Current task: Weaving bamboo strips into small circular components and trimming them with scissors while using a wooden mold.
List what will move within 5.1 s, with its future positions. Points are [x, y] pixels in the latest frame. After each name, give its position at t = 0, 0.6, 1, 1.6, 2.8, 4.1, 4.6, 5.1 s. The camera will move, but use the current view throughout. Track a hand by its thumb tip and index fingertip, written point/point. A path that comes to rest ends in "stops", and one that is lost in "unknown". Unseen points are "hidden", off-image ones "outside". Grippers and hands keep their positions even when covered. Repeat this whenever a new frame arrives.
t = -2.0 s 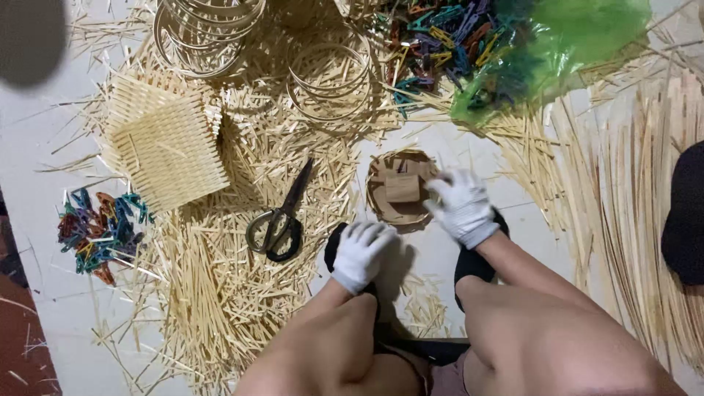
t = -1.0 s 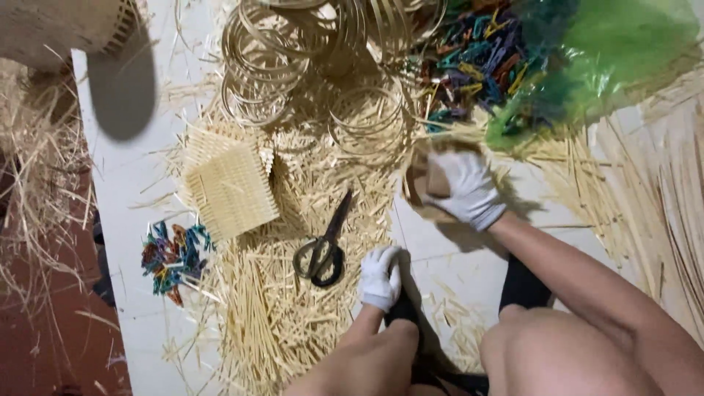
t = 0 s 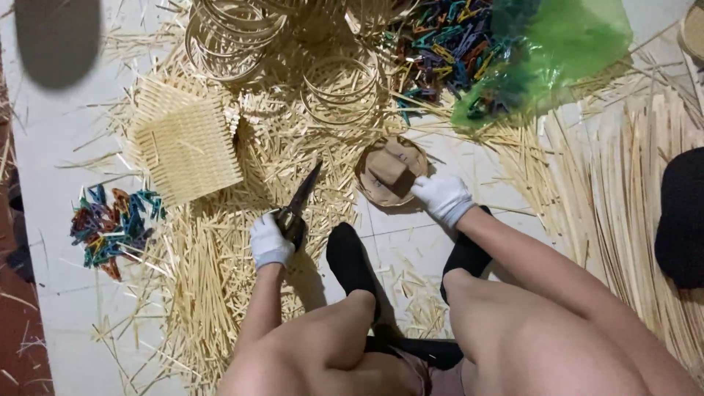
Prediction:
round wooden mold with block handle: [391, 169] [399, 165] [386, 176] [383, 178] [389, 174] [402, 171] [410, 167] [416, 167]
round woven bamboo tray: [392, 176] [400, 177] [391, 183] [400, 174] [407, 172] [414, 180] [422, 174] [424, 171]
black scissors: [294, 211] [298, 246] [322, 207] [335, 220] [342, 216] [371, 209] [381, 211] [389, 211]
left hand: [289, 234]/[272, 217] [337, 269]/[322, 263] [345, 234]/[339, 225] [347, 249]/[339, 245] [357, 249]/[350, 241] [365, 243]/[362, 228] [375, 242]/[363, 238] [378, 242]/[374, 233]
right hand: [425, 196]/[419, 193] [418, 183]/[413, 161] [407, 192]/[401, 171] [405, 196]/[400, 140] [412, 194]/[412, 140] [423, 191]/[421, 154] [431, 190]/[430, 147] [427, 188]/[424, 140]

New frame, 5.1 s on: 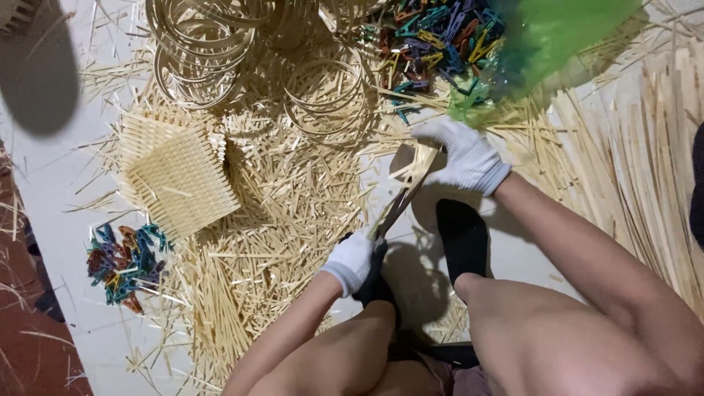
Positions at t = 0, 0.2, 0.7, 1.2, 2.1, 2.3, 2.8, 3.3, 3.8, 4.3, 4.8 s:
round woven bamboo tray: [418, 168] [420, 165] [417, 170] [416, 176] [416, 172] [423, 167] [422, 171] [421, 176] [419, 172] [416, 182] [418, 182]
black scissors: [380, 232] [381, 234] [380, 233] [367, 231] [381, 226] [375, 235] [374, 237] [382, 232] [381, 229] [370, 227] [348, 229]
left hand: [380, 246]/[375, 236] [382, 244]/[377, 232] [381, 246]/[370, 239] [362, 250]/[358, 240] [380, 238]/[372, 226] [371, 252]/[365, 246] [371, 258]/[366, 252] [380, 246]/[378, 232] [377, 249]/[373, 237] [371, 246]/[362, 238] [350, 234]/[351, 249]
right hand: [424, 186]/[415, 134] [416, 189]/[416, 118] [424, 194]/[412, 153] [429, 182]/[416, 151] [422, 187]/[419, 153] [424, 181]/[418, 133] [427, 184]/[421, 152] [427, 185]/[426, 160] [421, 187]/[419, 141] [420, 194]/[421, 162] [422, 194]/[425, 160]

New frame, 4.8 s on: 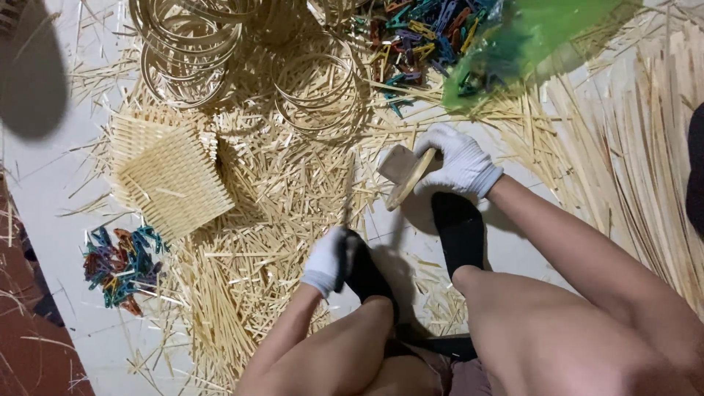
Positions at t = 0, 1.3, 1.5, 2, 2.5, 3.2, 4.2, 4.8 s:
round wooden mold with block handle: [403, 169] [389, 200] [391, 214] [390, 217] [390, 211] [381, 208] [262, 206] [262, 206]
round woven bamboo tray: [412, 178] [388, 208] [389, 217] [389, 219] [395, 216] [393, 214] [384, 220] [385, 203]
black scissors: [344, 229] [258, 235] stops
left hand: [348, 233]/[350, 247] [352, 176]/[349, 165] [358, 192]/[363, 191] [356, 191]/[364, 191] [395, 233]/[409, 211] [394, 232]/[395, 198] [346, 195]/[348, 187] [363, 183]/[361, 179]
right hand: [418, 190]/[419, 155] [406, 174]/[397, 168] [401, 180]/[399, 181] [400, 181]/[397, 184] [403, 184]/[403, 183] [408, 184]/[405, 183] [397, 193]/[400, 186] [410, 181]/[413, 178]

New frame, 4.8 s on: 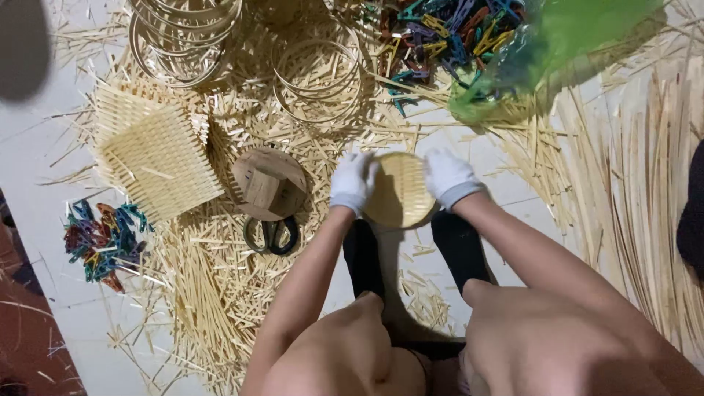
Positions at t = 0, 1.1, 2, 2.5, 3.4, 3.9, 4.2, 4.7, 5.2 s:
round woven bamboo tray: [398, 190] [392, 207] [397, 205] [401, 181] [401, 194] [397, 206] [398, 207] [398, 212] [394, 213]
long thin bamboo strip: hidden hidden hidden hidden [536, 114] [441, 158] [432, 155] [431, 156] [435, 161]
left hand: [378, 168]/[376, 163] [369, 176]/[368, 174] [371, 178]/[366, 177] [370, 175]/[362, 166] [366, 182]/[365, 173] [363, 189]/[360, 181] [363, 192]/[361, 180] [364, 194]/[365, 182] [368, 190]/[365, 184]
right hand: [427, 169]/[430, 166] [394, 170]/[396, 169] [389, 168]/[391, 168] [439, 177]/[444, 174] [565, 144]/[560, 124] [436, 170]/[424, 160] [422, 167]/[413, 157] [419, 166]/[417, 161] [406, 170]/[407, 165]

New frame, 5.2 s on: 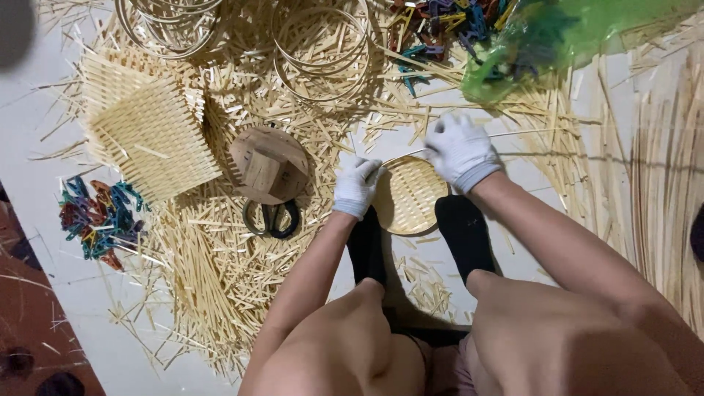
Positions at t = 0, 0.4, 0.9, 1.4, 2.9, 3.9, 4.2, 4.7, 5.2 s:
round woven bamboo tray: [409, 196] [407, 194] [408, 194] [411, 193] [405, 195] [411, 190] [417, 188] [413, 180] [411, 187]
long thin bamboo strip: [456, 143] [448, 165] [461, 178] [470, 184] [449, 172] [482, 75] [452, 145] [435, 137] [427, 150]
right hand: [426, 152]/[427, 146] [413, 158]/[419, 152] [428, 131]/[427, 123] [482, 84]/[485, 62] [405, 161]/[399, 155] [396, 158]/[398, 157] [436, 151]/[439, 146] [425, 143]/[419, 132] [414, 154]/[413, 146]

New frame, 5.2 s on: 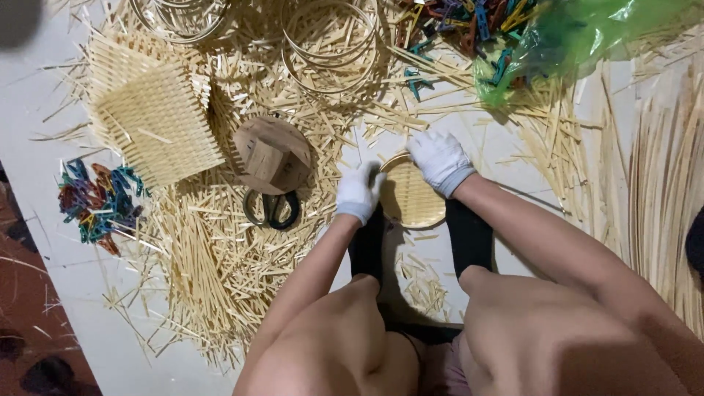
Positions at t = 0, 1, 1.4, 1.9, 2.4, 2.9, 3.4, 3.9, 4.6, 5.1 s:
long thin bamboo strip: [429, 154] [425, 156] [418, 156] [418, 146] [413, 154] [417, 151] [408, 166] stops
left hand: [385, 179]/[377, 168] [382, 185]/[374, 179] [382, 179]/[391, 148] [402, 156]/[413, 145] [385, 187]/[380, 164] [400, 163]/[406, 150] [381, 182]/[383, 157] [395, 173]/[390, 161] [395, 171]/[388, 162] [398, 164]/[389, 156]
right hand: [416, 157]/[415, 150] [430, 155]/[434, 145] [428, 161]/[429, 153] [427, 158]/[426, 147] [437, 161]/[433, 153] [433, 161]/[431, 153] [417, 165]/[423, 160] [420, 179]/[431, 155] [419, 171]/[423, 156] [416, 170]/[425, 160]

